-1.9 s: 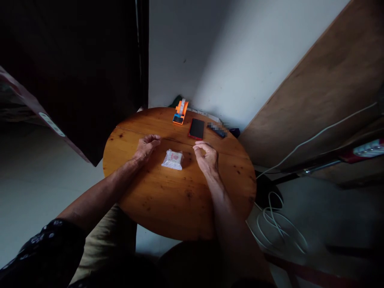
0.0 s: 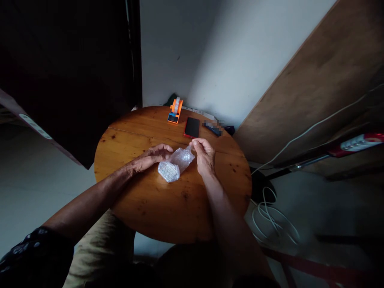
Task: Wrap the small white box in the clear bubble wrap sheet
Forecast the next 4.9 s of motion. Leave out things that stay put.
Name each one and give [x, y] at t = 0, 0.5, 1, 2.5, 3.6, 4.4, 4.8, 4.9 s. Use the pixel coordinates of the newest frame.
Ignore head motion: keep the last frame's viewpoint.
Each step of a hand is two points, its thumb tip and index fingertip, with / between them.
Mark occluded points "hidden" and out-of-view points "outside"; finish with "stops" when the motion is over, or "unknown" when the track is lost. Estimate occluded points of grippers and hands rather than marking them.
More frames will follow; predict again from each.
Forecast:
clear bubble wrap sheet: [176, 164] [167, 168] [171, 161] [171, 154] [167, 159] [169, 161] [168, 160] [171, 162]
small white box: [170, 170] [165, 170] [169, 166] [171, 162] [171, 161] [214, 157] stops
left hand: [171, 158]/[173, 152] [170, 156]/[172, 156] [167, 151]/[171, 146] [158, 140]/[164, 141] [171, 174]/[174, 145] [174, 189]/[180, 161] [175, 181]/[178, 160] [175, 188]/[180, 160]
right hand: [195, 140]/[191, 142] [202, 138]/[199, 139] [182, 151]/[183, 152] [195, 151]/[193, 145] [184, 160]/[179, 153] [214, 160]/[222, 152] [162, 162]/[164, 152] [176, 158]/[179, 151]

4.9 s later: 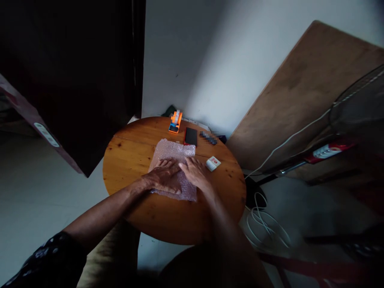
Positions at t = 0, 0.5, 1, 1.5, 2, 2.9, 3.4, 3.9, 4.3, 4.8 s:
left hand: [179, 193]/[182, 166] [174, 182]/[171, 158] [173, 184]/[171, 157] [172, 183]/[170, 156] [172, 183]/[170, 156] [181, 190]/[182, 168] [182, 187]/[182, 167] [182, 188]/[182, 167] [180, 190]/[182, 169] [180, 191]/[184, 169]
right hand: [179, 165]/[181, 158] [187, 165]/[187, 157] [191, 164]/[188, 157] [189, 162]/[187, 157] [189, 162]/[186, 158] [192, 164]/[188, 160] [192, 163]/[189, 159] [194, 164]/[190, 159] [196, 164]/[191, 160] [211, 167]/[214, 157]

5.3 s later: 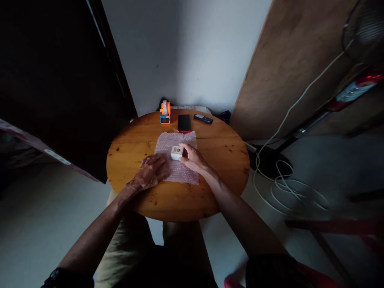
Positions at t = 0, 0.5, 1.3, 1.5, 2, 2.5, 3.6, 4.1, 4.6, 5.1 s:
clear bubble wrap sheet: [176, 160] [175, 160] [174, 160] [174, 155] [175, 147] [176, 148] [169, 151] stops
small white box: [177, 153] [176, 155] [175, 154] [175, 154] [174, 155] [177, 154] hidden hidden [172, 158] [169, 160]
left hand: [167, 172]/[166, 159] [167, 176]/[163, 162] [163, 179]/[165, 181] [163, 176]/[166, 178] [163, 150]/[163, 152] [175, 150]/[169, 151] [175, 156]/[171, 152] [175, 157]/[175, 152] [163, 157]/[162, 156] [156, 159]/[151, 157]
right hand: [181, 157]/[176, 145] [180, 160]/[175, 147] [180, 161]/[174, 146] [180, 160]/[176, 145] [181, 160]/[179, 151] [184, 151]/[185, 154] [180, 156]/[174, 156] [180, 157]/[176, 151] [178, 157]/[174, 153] [173, 163]/[170, 159]

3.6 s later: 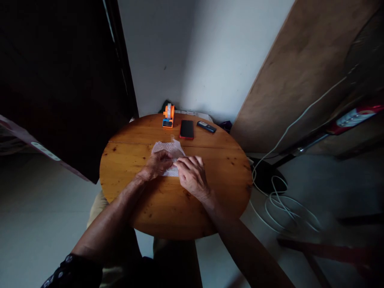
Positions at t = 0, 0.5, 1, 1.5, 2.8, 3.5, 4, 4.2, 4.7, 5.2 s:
clear bubble wrap sheet: [170, 158] [172, 158] [169, 160] [169, 159] [182, 162] [183, 162] [181, 159] [178, 158] [174, 159] [174, 158]
left hand: [176, 164]/[171, 159] [176, 165]/[175, 159] [163, 163]/[161, 161] [155, 165]/[149, 161] [175, 170]/[178, 167] [176, 171]/[179, 163] [178, 172]/[180, 164] [179, 172]/[181, 165] [173, 171]/[174, 156] [176, 168]/[174, 164]
right hand: [181, 165]/[174, 164] [181, 165]/[176, 158] [179, 165]/[174, 160] [173, 171]/[170, 166] [191, 166]/[194, 151] [188, 168]/[195, 171] [191, 165]/[189, 156] [183, 161]/[186, 148] [180, 168]/[175, 153] [184, 167]/[175, 151]

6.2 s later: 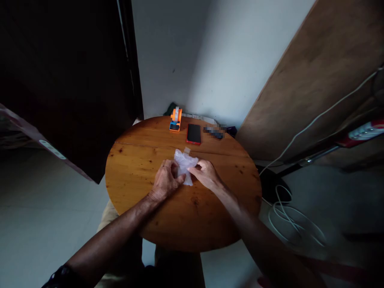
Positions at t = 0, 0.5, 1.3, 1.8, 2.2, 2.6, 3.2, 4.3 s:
clear bubble wrap sheet: [185, 166] [183, 180] [183, 168] [182, 170] stops
left hand: [183, 176]/[178, 168] [178, 184]/[185, 173] [183, 174]/[173, 157] [184, 180]/[182, 168] [185, 179]/[182, 168] [185, 180]/[182, 169] [185, 182]/[183, 166] [185, 180]/[183, 169]
right hand: [188, 167]/[185, 166] [189, 183]/[184, 175] [186, 166]/[184, 168] [185, 171]/[190, 154] [189, 171]/[188, 164] [190, 171]/[187, 166] [185, 171]/[185, 177] [183, 168]/[183, 168]

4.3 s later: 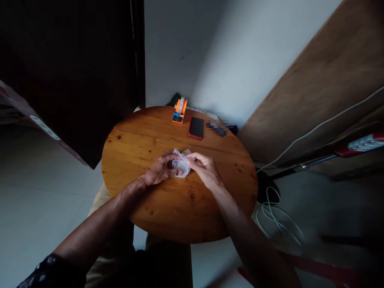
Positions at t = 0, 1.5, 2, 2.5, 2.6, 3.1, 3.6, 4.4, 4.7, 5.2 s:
left hand: [185, 173]/[184, 162] [182, 163]/[175, 142] [182, 161]/[176, 144] [180, 159]/[176, 144] [180, 159]/[176, 145] [179, 160]/[175, 144] [179, 160]/[175, 144] [179, 160]/[176, 145] stops
right hand: [185, 161]/[184, 160] [185, 156]/[184, 149] [183, 154]/[183, 147] [184, 157]/[181, 148] [184, 159]/[180, 150] [184, 161]/[177, 157] [186, 167]/[175, 167] [194, 157]/[188, 159] [190, 162]/[182, 161] [189, 162]/[181, 161]

